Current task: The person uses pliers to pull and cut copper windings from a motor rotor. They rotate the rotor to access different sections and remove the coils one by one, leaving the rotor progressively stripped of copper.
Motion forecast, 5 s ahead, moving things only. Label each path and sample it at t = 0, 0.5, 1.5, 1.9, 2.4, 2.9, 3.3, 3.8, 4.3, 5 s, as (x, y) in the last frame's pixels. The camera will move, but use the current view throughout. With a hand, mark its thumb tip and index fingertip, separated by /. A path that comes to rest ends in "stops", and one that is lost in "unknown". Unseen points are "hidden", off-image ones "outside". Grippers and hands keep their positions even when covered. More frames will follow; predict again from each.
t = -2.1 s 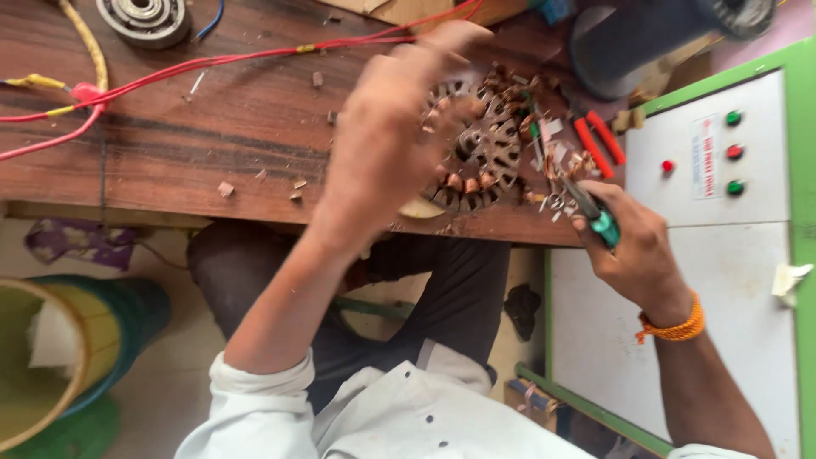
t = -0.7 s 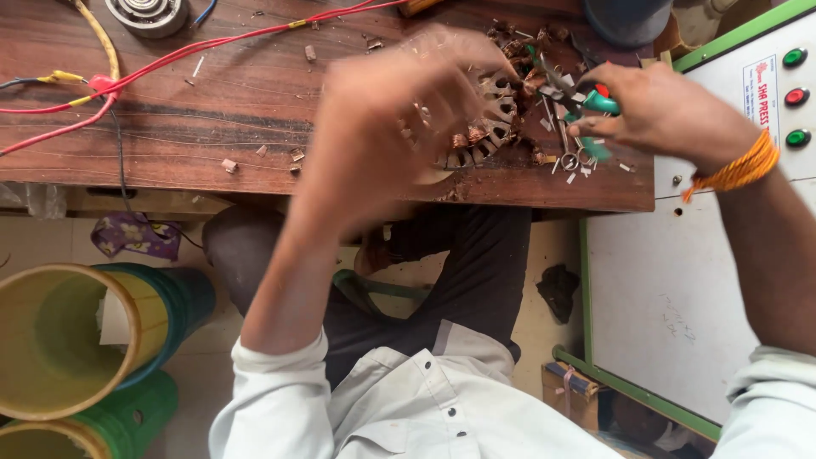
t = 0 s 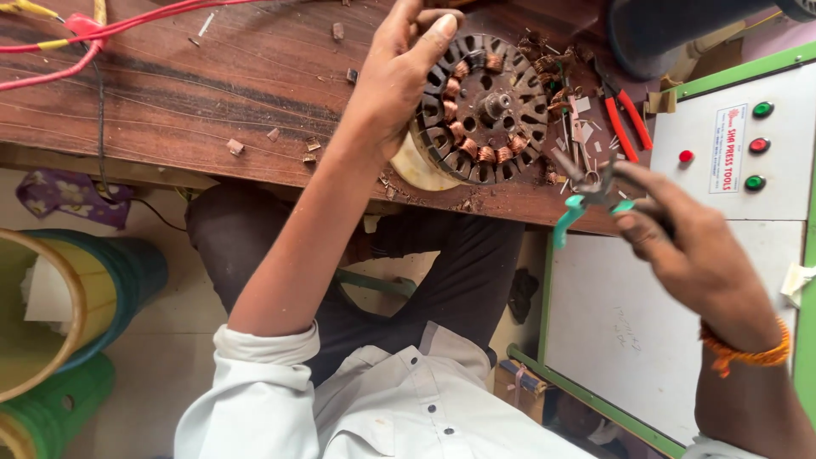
green-handled pliers: (593, 198) (561, 191) (565, 210) (562, 207) (560, 183) (554, 204) (563, 209) (596, 239) (602, 135) (569, 213)
round slotted metal motor rotor: (485, 108) (492, 124) (507, 135) (505, 126) (497, 105) (494, 107) (490, 104) (490, 104) (490, 104) (493, 112)
copper wire coil: (519, 143) (519, 143) (529, 156) (533, 150) (519, 147) (529, 138) (536, 148) (548, 124) (558, 104) hidden
left hand: (450, 24)/(457, 5) (515, 47)/(508, 23) (536, 73)/(532, 46) (529, 69)/(528, 34) (515, 54)/(517, 21) (513, 54)/(507, 27) (511, 51)/(502, 23) (590, 223)/(640, 190) (438, 2)/(451, 7) (483, 12)/(487, 11)
right hand: (624, 218)/(621, 169) (577, 212)/(564, 159) (565, 236)/(567, 256) (566, 229)/(563, 247) (554, 199)/(558, 185) (571, 212)/(534, 204) (549, 220)/(539, 196) (585, 239)/(597, 212) (601, 160)/(616, 125) (591, 230)/(586, 186)

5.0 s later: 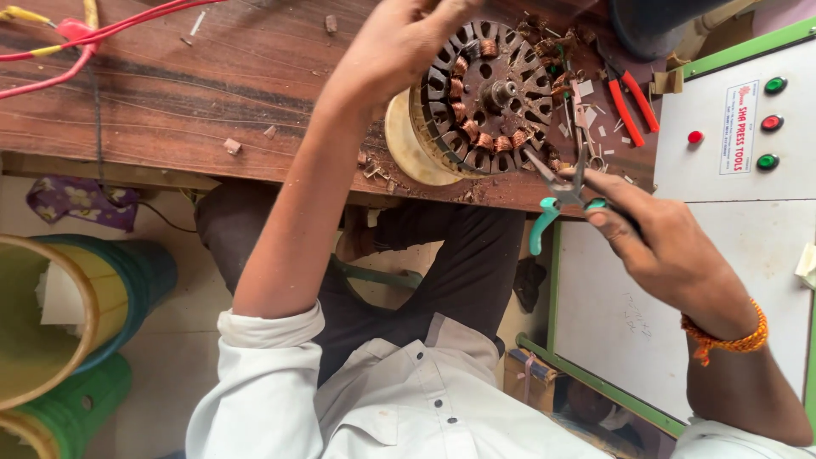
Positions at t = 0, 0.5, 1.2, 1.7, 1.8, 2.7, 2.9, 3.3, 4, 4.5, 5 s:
green-handled pliers: (570, 198) (569, 175) (558, 211) (533, 202) (538, 197) (538, 185) (535, 188) (592, 149) (589, 191) (580, 160) (589, 171)
round slotted metal motor rotor: (488, 98) (499, 104) (507, 113) (488, 104) (485, 105) (479, 101) (479, 97) (481, 93) (484, 94) (504, 95) (514, 96)
copper wire coil: (520, 138) (520, 138) (541, 144) (511, 145) (504, 148) (510, 122) (505, 135) (560, 91) hidden hidden hidden
copper wire coil: (504, 144) (504, 144) (504, 144) (504, 144) (504, 144) (504, 144) (504, 144) (504, 144) (504, 144) (504, 144) (543, 120)
left hand: outside (529, 47)/outside (510, 78)/outside (493, 71)/outside (486, 71)/outside (485, 65)/outside (481, 60)/outside (471, 45)/(457, 6) (457, 13)/outside (524, 15)/outside (517, 43)/outside
right hand: (592, 214)/(586, 170) (574, 184)/(584, 135) (580, 244)/(579, 253) (518, 232)/(519, 239) (525, 220)/(527, 219) (547, 203)/(513, 217) (532, 210)/(522, 192) (579, 155)/(598, 165) (617, 210)/(617, 165) (592, 175)/(589, 131) (575, 197)/(585, 207)

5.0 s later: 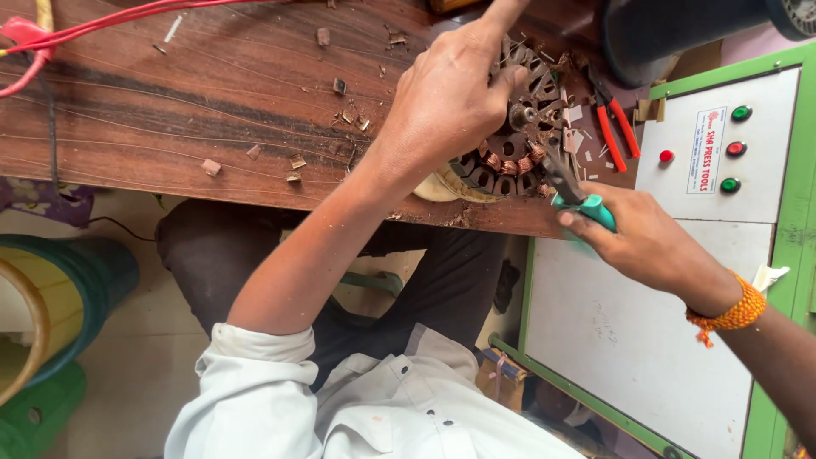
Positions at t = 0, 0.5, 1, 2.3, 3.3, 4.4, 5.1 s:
green-handled pliers: (574, 198) (548, 246) (559, 204) (620, 206) (569, 200) (569, 214) (590, 229)
round slotted metal motor rotor: (507, 125) (507, 149) (503, 127) (487, 131) (481, 131) (504, 137) (513, 143)
copper wire coil: (537, 153) (550, 191) (540, 184) hidden hidden hidden hidden
left hand: (513, 71)/outside (507, 88)/outside (502, 68)/outside (500, 190)/(544, 52) (463, 23)/(478, 18) (503, 51)/(481, 11) (517, 62)/(492, 16)
right hand: (560, 223)/(568, 231) (568, 265)/(568, 286) (555, 212)/(563, 200) (656, 212)/(646, 181) (590, 221)/(586, 176) (557, 241)/(552, 237) (582, 267)/(583, 267)

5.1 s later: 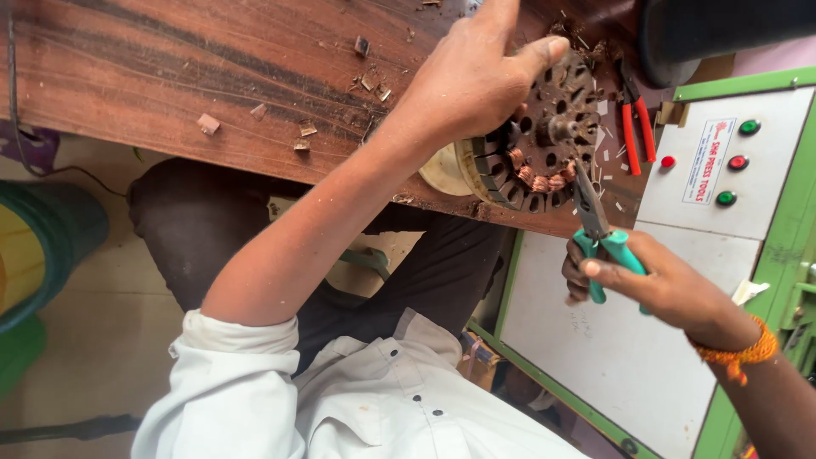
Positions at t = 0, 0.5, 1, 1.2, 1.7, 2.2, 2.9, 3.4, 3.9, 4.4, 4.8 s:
green-handled pliers: (597, 231) (581, 246) (620, 216) (640, 208) (615, 142) (592, 194) (581, 188) (573, 241) (602, 202) (613, 182) (649, 152)
round slotted metal motor rotor: (535, 133) (554, 139) (537, 124) (523, 103) (493, 78) (503, 84) (527, 89) (540, 127) (524, 101) (517, 92) (508, 93)
cream plastic cylindrical stand: (453, 171) (453, 171) (461, 177) (458, 162) (438, 136) (446, 151) (454, 156) (454, 156) (454, 156) (452, 144) (445, 146)
copper wire coil: (570, 171) (590, 191) (644, 159) (664, 141) hidden hidden hidden hidden hidden hidden hidden
copper wire coil: (557, 182) (557, 182) (557, 182) (557, 182) (557, 182) (557, 182) (557, 182) (581, 189) (594, 162) (603, 136) hidden
left hand: (557, 43)/outside (584, 42)/(581, 2) (538, 42)/outside (515, 13)/outside outside (523, 8)/outside outside (565, 32)/outside (527, 8)/outside outside outside
right hand: (585, 269)/(582, 267) (586, 301)/(563, 304) (595, 222)/(613, 213) (605, 215)/(613, 208) (618, 164)/(631, 121) (609, 219)/(612, 169) (576, 217)/(568, 207) (589, 263)/(582, 282) (607, 203)/(618, 191) (596, 188)/(606, 188) (667, 172)/(673, 134)

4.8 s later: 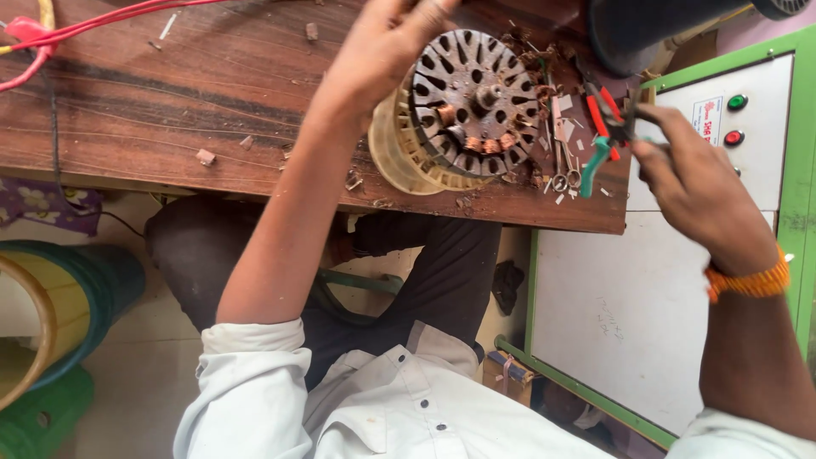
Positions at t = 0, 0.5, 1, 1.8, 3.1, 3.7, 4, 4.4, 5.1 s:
green-handled pliers: (615, 135) (565, 196) (568, 194) (570, 219) (565, 224) (579, 238) (555, 268) (609, 235) (592, 124)
round slotted metal motor rotor: (474, 103) (484, 125) (500, 116) (503, 126) (482, 88) (456, 86) stops
cream plastic cylindrical stand: (413, 153) (424, 189) (417, 176) stops
copper wire coil: (507, 142) (507, 142) (507, 142) (529, 164) (514, 192) (526, 241) (531, 263) (600, 211) hidden
left hand: (447, 8)/(449, 0) (459, 60)/(470, 21) (471, 37)/(480, 24) (479, 60)/(481, 11) (440, 19)/outside (552, 234)/(563, 215) (543, 240)/(544, 228) (533, 258)/(527, 260) (467, 141)/(511, 22)
right hand: (633, 150)/(635, 114) (592, 219)/(585, 178) (565, 219)/(553, 208) (554, 238)/(559, 246) (563, 227)/(555, 193) (599, 236)/(584, 201) (559, 268)/(554, 237) (584, 240)/(581, 214) (606, 116)/(612, 114)

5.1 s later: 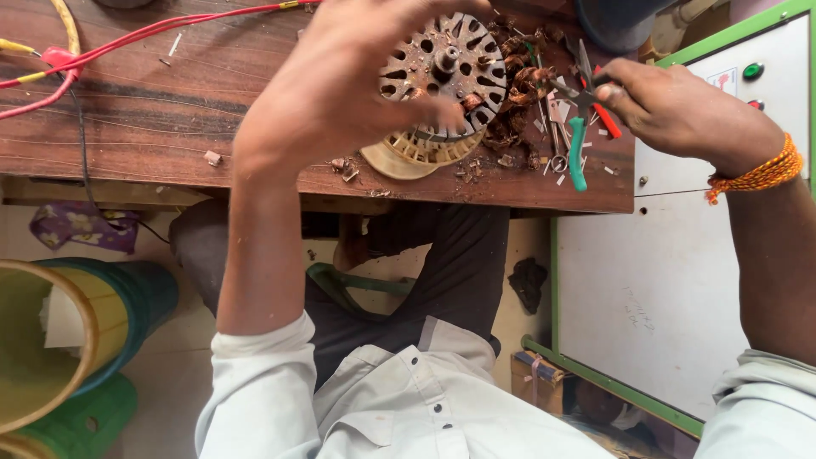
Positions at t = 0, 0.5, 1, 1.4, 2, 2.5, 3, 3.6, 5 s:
green-handled pliers: (588, 102) (596, 79) (581, 146) (549, 162) (586, 172) (547, 212) (604, 141) (603, 106) (549, 210)
round slotted metal motor rotor: (440, 73) (433, 86) (432, 109) (448, 113) (472, 113) (473, 133) (455, 109) (432, 85) (476, 118)
copper wire coil: (471, 102) (471, 102) (471, 102) (471, 102) (502, 130) (481, 145) (560, 80) hidden hidden
silvery wire coil: hidden hidden (450, 146) (450, 146) (450, 146) (450, 146) (450, 146) (450, 146) (480, 139)
left hand: (448, 120)/outside (439, 157)/outside (449, 87)/(416, 10) (420, 44)/(421, 9) (447, 34)/outside (458, 57)/(443, 0) (425, 43)/outside (362, 10)/(411, 17) (476, 36)/(470, 5)
right hand: (599, 92)/(608, 91) (618, 70)/(616, 69) (619, 150)/(607, 112) (566, 177)/(551, 134) (573, 197)/(591, 191) (582, 232)/(575, 255) (578, 139)/(590, 127) (609, 121)/(622, 80) (563, 229)/(565, 244)

